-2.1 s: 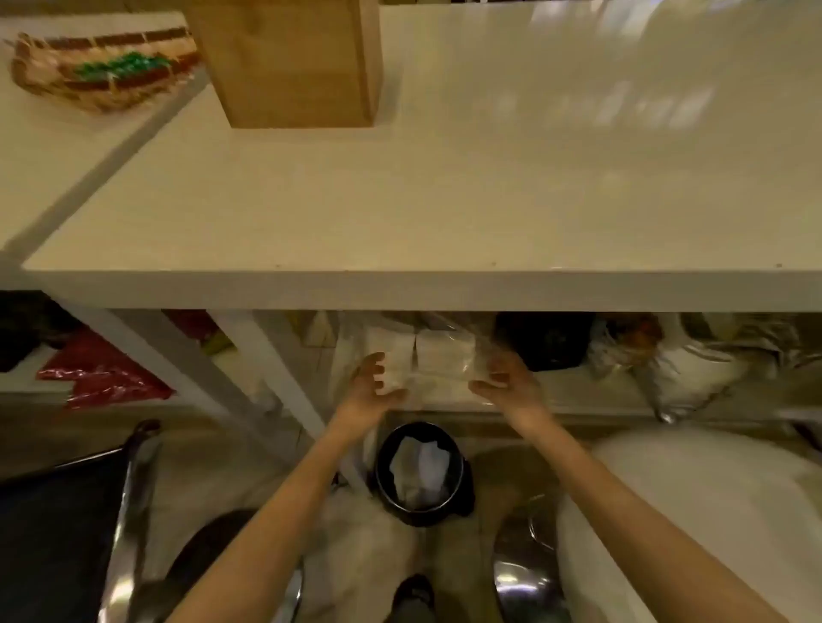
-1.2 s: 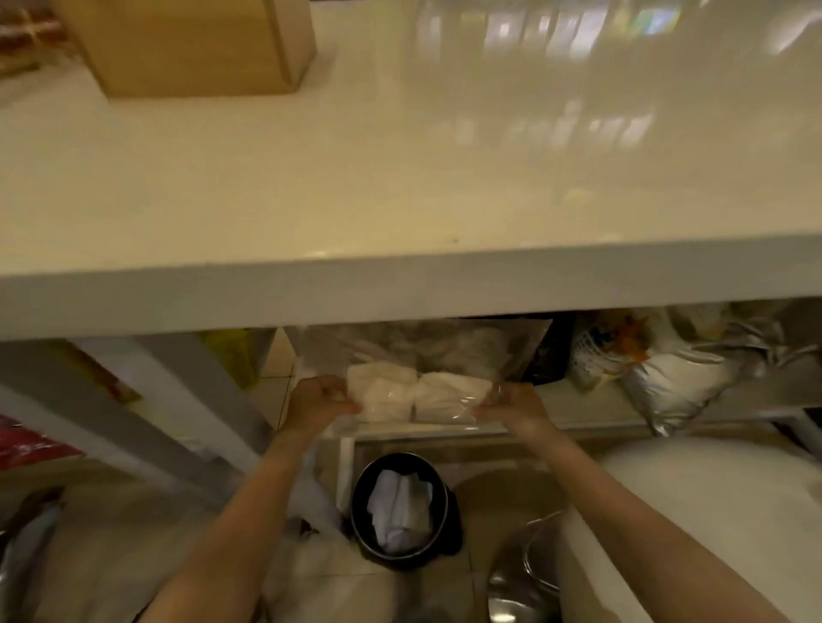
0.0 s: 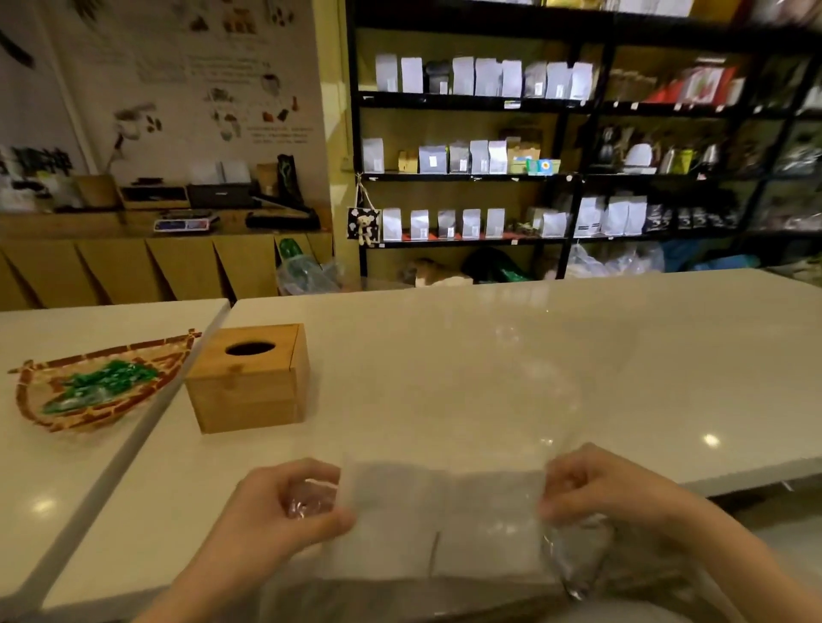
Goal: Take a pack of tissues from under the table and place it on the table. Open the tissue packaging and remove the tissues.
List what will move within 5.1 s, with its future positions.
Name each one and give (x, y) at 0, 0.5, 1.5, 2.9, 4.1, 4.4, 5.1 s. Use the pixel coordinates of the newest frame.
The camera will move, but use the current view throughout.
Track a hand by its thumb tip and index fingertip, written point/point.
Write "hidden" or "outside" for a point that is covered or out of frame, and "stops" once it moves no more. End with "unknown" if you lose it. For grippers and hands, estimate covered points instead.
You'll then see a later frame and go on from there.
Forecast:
clear plastic wrapper: (439, 520) (416, 365) (427, 380) (415, 389) (370, 383) (395, 418) (366, 392)
thick white tissue stack: (389, 520) (394, 398) (388, 408) stops
thinner white tissue stack: (489, 523) (465, 393) (445, 378) stops
left hand: (357, 526)/(353, 498) (373, 378)/(370, 381) (466, 349)/(477, 370) (403, 359)/(403, 368) (368, 345)/(385, 369) (414, 396)/(403, 379) (376, 363)/(379, 337)
right hand: (540, 520)/(532, 516) (492, 373)/(488, 368) (487, 378)/(489, 374) (486, 352)/(483, 340) (393, 418)/(392, 416) (410, 492)/(405, 491) (422, 376)/(423, 349)

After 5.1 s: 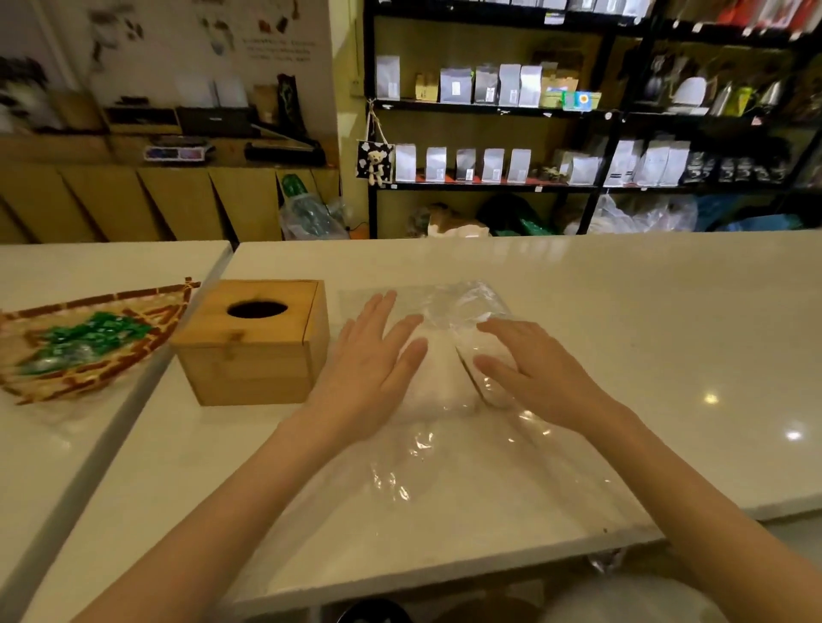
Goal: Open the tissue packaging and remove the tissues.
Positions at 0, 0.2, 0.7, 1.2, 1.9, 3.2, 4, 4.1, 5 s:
clear plastic wrapper: (437, 430) (437, 430) (437, 430) (437, 430) (437, 430) (468, 393) (481, 383) (472, 379) (457, 372)
thick white tissue stack: (430, 383) hidden hidden hidden hidden (401, 361) (424, 338) (461, 381) (541, 442)
thinner white tissue stack: (491, 357) (491, 357) (491, 357) (491, 357) (491, 357) (465, 329) (501, 330) stops
wooden tissue box with hinged lid: (254, 339) (254, 339) (266, 340) (264, 338) (264, 321) (275, 325) stops
left hand: (424, 338)/(424, 302) (303, 313)/(291, 273) (251, 347)/(235, 290) (242, 309)/(233, 285) (227, 261)/(218, 257) (468, 387)/(453, 334) (508, 359)/(518, 326) (484, 331)/(486, 299) (431, 333)/(426, 327)
right hand: (475, 354)/(474, 319) (351, 344)/(355, 287) (289, 353)/(294, 284) (284, 311)/(286, 285) (305, 225)/(304, 263) (462, 330)/(467, 302) (513, 408)/(492, 371) (486, 396)/(467, 349) (564, 522)/(539, 432)

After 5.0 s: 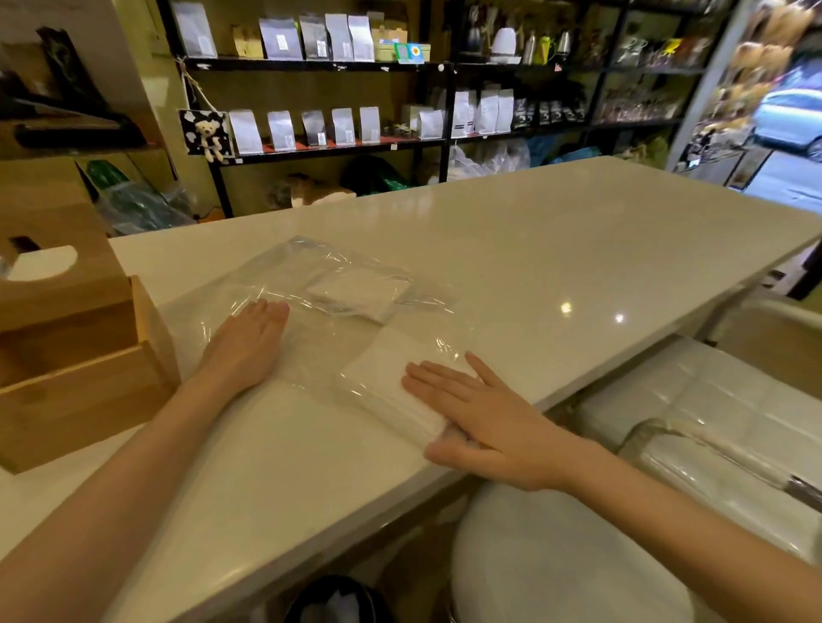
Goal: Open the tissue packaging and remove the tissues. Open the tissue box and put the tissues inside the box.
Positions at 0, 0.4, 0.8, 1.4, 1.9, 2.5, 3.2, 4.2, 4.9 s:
thick white tissue stack: (401, 382) (428, 411) (435, 314) (103, 283) (35, 302) (47, 331) (61, 338) (86, 357) (87, 365)
left hand: (282, 307)/(281, 303) (294, 327)/(277, 299) (294, 305)/(306, 323) (6, 215)/(109, 254) outside outside outside (10, 331)/(4, 331) outside
right hand: (425, 445)/(398, 373) (471, 444)/(431, 396) (461, 291)/(448, 283) (146, 293)/(65, 236) (101, 239)/(97, 274) (80, 264)/(81, 271) (95, 281)/(94, 281) (101, 300)/(94, 302) (132, 334)/(122, 332)

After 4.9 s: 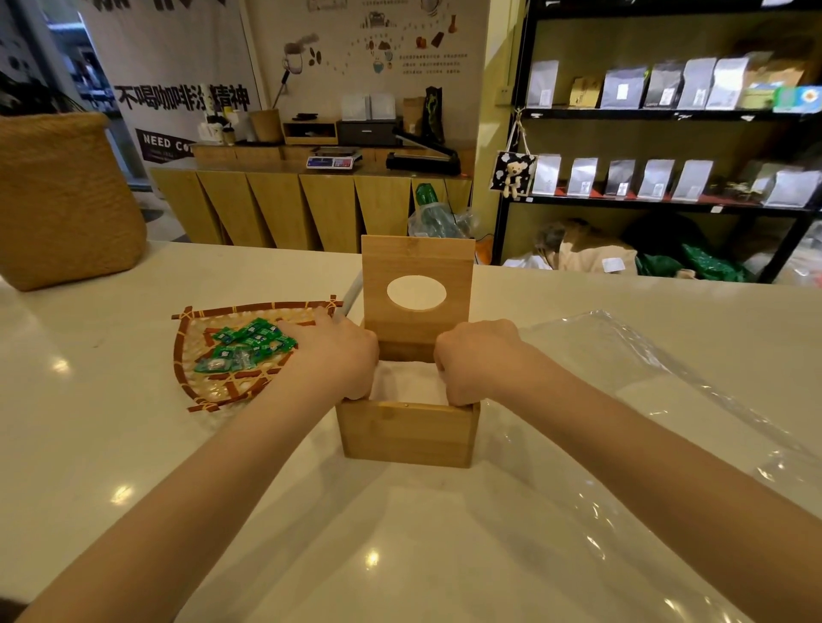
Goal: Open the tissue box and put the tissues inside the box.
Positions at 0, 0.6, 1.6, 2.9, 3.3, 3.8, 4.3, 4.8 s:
clear plastic wrapper: (616, 456) (616, 456) (632, 466) (612, 459) (626, 467) (647, 480) stops
thinner white tissue stack: (687, 424) (687, 424) (687, 424) outside outside outside (517, 326) (422, 326)
left hand: (342, 377)/(361, 347) (391, 377)/(373, 353) outside (627, 414)/(649, 385) (650, 411)/(662, 388) (764, 403)/(797, 478) (492, 261)/(533, 312) (394, 309)/(407, 302)
right hand: (456, 380)/(449, 375) (450, 361)/(444, 346) outside outside outside outside (558, 362)/(527, 326) (485, 308)/(457, 321)

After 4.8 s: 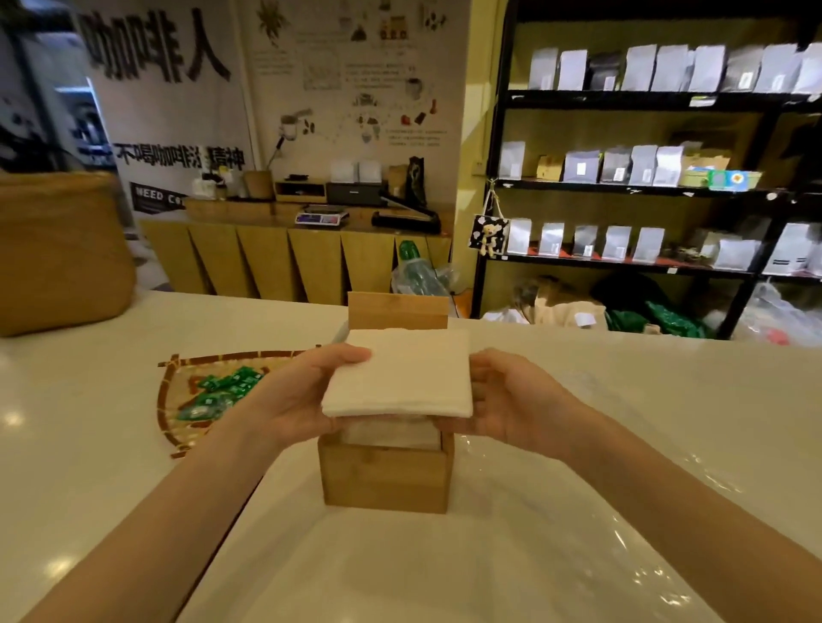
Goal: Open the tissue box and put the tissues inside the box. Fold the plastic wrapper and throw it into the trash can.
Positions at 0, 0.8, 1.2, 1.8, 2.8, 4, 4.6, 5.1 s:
clear plastic wrapper: (591, 507) (591, 507) (591, 507) (591, 507) (591, 507) (591, 507) (627, 568) (621, 554)
thinner white tissue stack: (401, 374) (390, 409) (389, 416) (392, 423) (388, 418) (388, 418) hidden hidden
wooden tissue box with hinged lid: (389, 443) (389, 443) (389, 443) (389, 443) (389, 411) (390, 437) (382, 435) (382, 435)
left hand: (376, 359)/(388, 352) (365, 367)/(358, 369) (363, 392)/(352, 394) (368, 405)/(358, 387) (367, 344)/(352, 302) (379, 452)/(371, 398) (620, 585)/(546, 492) (551, 520)/(526, 463)
right hand: (457, 359)/(433, 370) (420, 373)/(411, 362) (418, 398)/(415, 383) (422, 384)/(425, 391) (428, 324)/(427, 296) (425, 459)/(415, 427) (654, 465)/(666, 427) (701, 496)/(722, 467)

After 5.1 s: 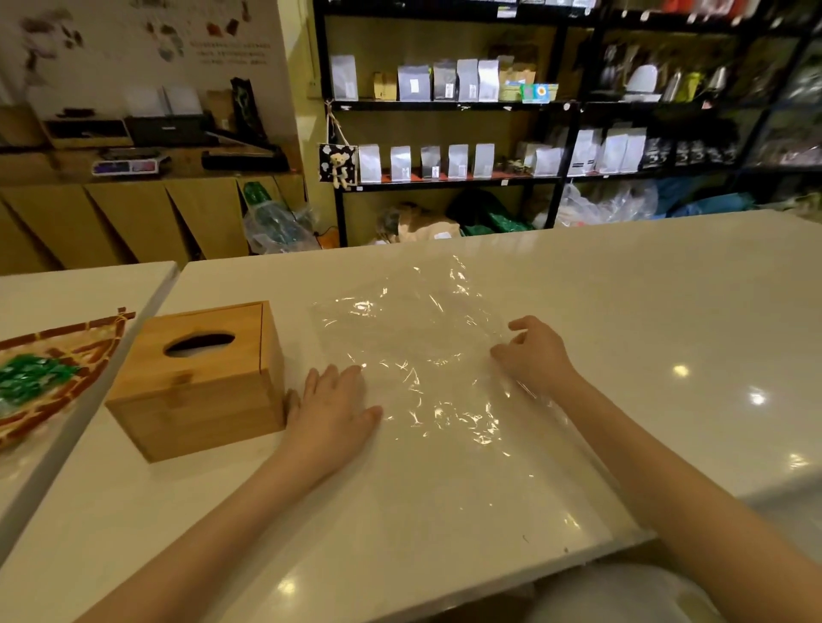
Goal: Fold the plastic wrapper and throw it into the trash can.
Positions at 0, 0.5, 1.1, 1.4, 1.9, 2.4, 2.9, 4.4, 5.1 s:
clear plastic wrapper: (443, 411) (459, 402) (478, 395) (498, 391) (469, 358) (436, 305) (455, 295) outside outside
left hand: (381, 403)/(360, 365) (375, 393)/(360, 348) (395, 365)/(398, 349) (386, 329)/(383, 309) (381, 262)/(376, 246) (391, 245)/(299, 153) (402, 296)/(413, 283) outside outside
right hand: (494, 350)/(510, 325) (520, 329)/(526, 321) (562, 333)/(530, 321) (586, 312)/(560, 296) (581, 288)/(575, 275) (512, 238)/(499, 242) (527, 274)/(514, 271) (538, 455)/(471, 459) outside

